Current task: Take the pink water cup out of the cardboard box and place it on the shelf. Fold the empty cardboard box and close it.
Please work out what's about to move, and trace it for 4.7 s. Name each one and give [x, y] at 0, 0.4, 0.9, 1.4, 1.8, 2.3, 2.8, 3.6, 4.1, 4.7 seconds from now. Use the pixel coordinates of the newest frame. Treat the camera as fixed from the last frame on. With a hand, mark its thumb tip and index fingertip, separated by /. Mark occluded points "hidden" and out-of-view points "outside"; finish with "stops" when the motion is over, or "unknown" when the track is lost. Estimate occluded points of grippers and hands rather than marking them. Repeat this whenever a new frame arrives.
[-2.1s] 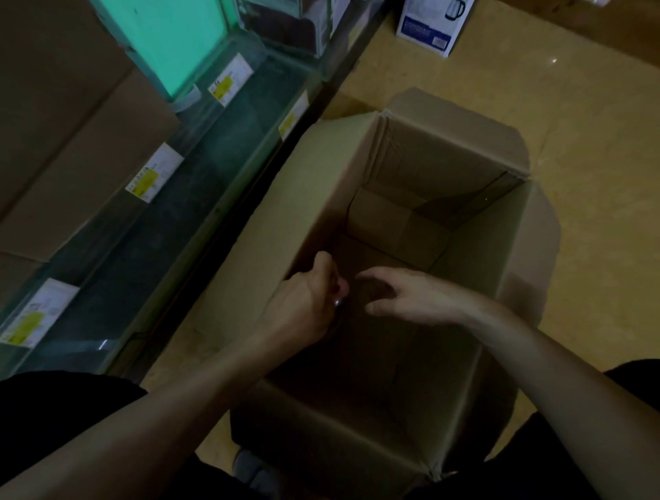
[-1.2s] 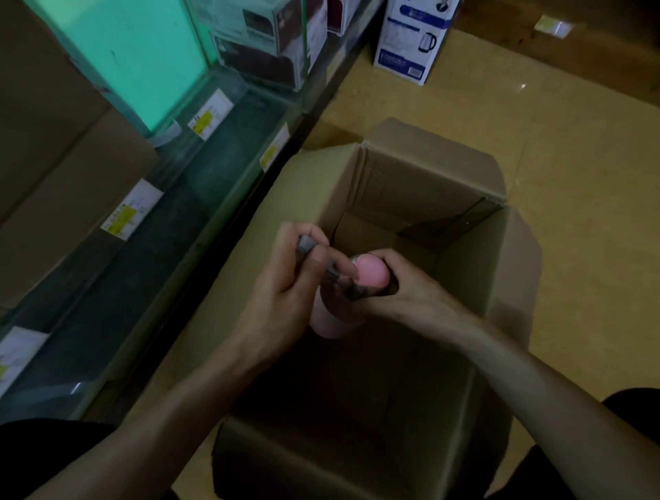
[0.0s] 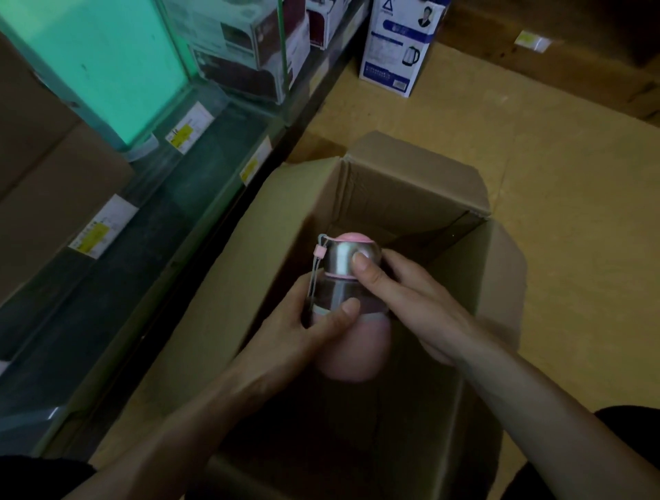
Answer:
pink water cup with steel lid: [352, 307] [340, 300] [348, 354] hidden hidden hidden hidden hidden hidden hidden
left hand: [359, 302]/[345, 269] [336, 289]/[334, 265] [372, 360]/[334, 304] unknown
right hand: [354, 255]/[344, 254] [346, 269]/[338, 250] [368, 313]/[337, 299] unknown

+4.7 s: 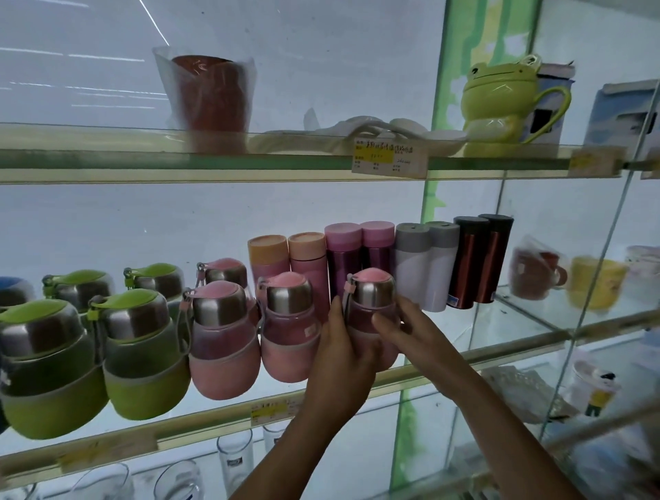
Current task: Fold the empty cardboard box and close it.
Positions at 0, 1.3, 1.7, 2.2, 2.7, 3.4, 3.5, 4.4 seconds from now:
pink water cup with steel lid: [372, 320] [359, 318] [358, 320] [358, 320] [358, 320] hidden hidden hidden
left hand: [374, 341]/[347, 286] [356, 363]/[354, 329] [377, 378]/[378, 341] [438, 493]/[445, 443] outside outside outside outside
right hand: [373, 316]/[370, 293] [354, 323]/[354, 297] [393, 360]/[397, 331] [450, 491]/[457, 458] outside outside outside outside

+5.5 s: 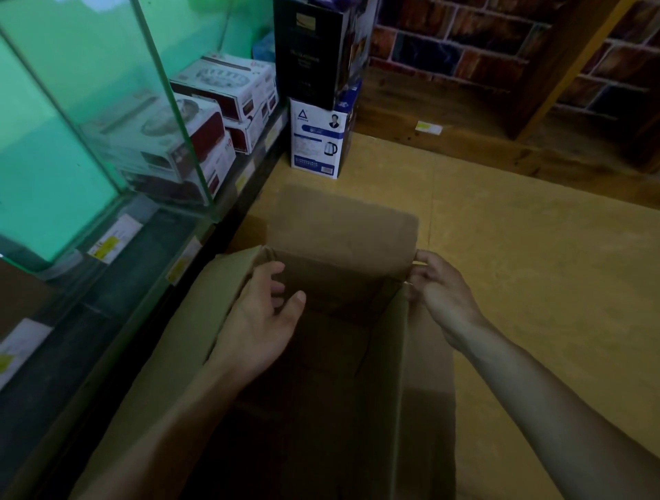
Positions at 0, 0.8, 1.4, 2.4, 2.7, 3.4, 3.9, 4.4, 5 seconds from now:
cardboard box with green flaps: [304, 376] [289, 422] [299, 432] [299, 432] [299, 432] [298, 457] [304, 452] [300, 413] [304, 418]
left hand: [301, 290]/[283, 260] [287, 345]/[271, 307] [295, 450]/[264, 389] outside outside outside outside outside outside
right hand: [415, 276]/[402, 256] [377, 301]/[369, 283] [295, 406]/[293, 370] outside outside outside outside outside outside

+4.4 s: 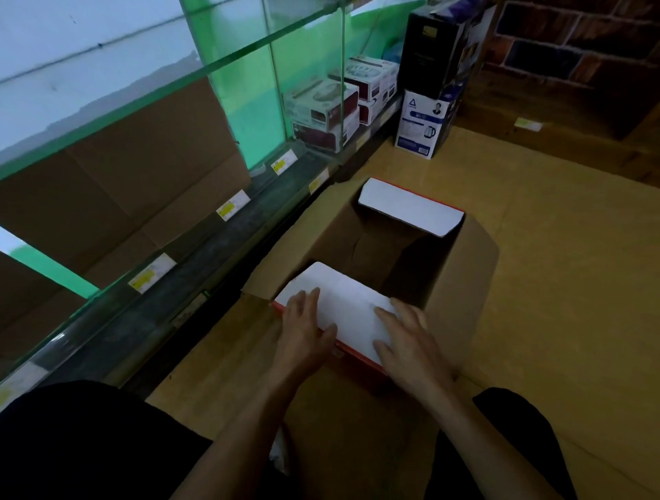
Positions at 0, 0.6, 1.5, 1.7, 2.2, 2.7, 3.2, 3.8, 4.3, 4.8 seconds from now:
left hand: [336, 322]/[316, 285] [285, 296]/[269, 284] [285, 310]/[285, 293] [301, 310]/[294, 309] [356, 325]/[349, 317] [413, 383]/[395, 331] [422, 390]/[410, 347] [406, 395]/[429, 354] [436, 391]/[429, 348] [423, 346]/[410, 306]
right hand: [372, 336]/[377, 302] [322, 337]/[326, 303] [301, 327]/[299, 295] [309, 310]/[312, 281] [354, 326]/[362, 295] [414, 344]/[413, 320] [431, 376]/[455, 348] [437, 375]/[456, 350] [467, 360]/[490, 325] [422, 315]/[442, 282]

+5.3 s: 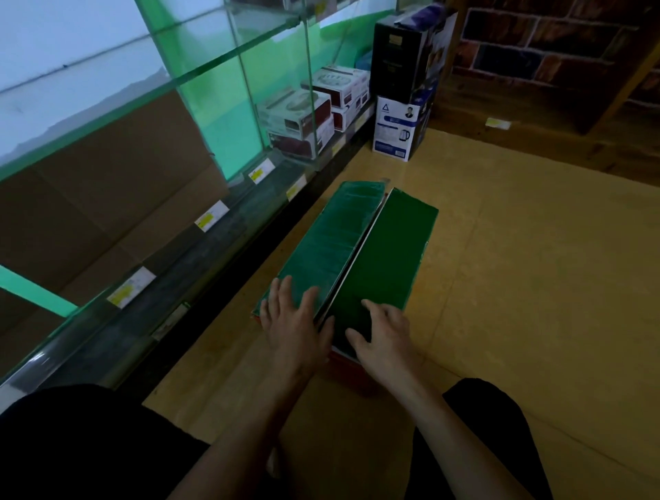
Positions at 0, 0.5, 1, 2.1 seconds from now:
cardboard box with green flaps: [351, 268] [349, 265] [317, 250] [295, 238]
left hand: [332, 312]/[316, 284] [332, 298]/[308, 262] [303, 268]/[280, 239] [290, 261]/[273, 234]
right hand: [348, 325]/[365, 294] [350, 312]/[410, 290] [308, 299]/[363, 261] [292, 284]/[317, 254]

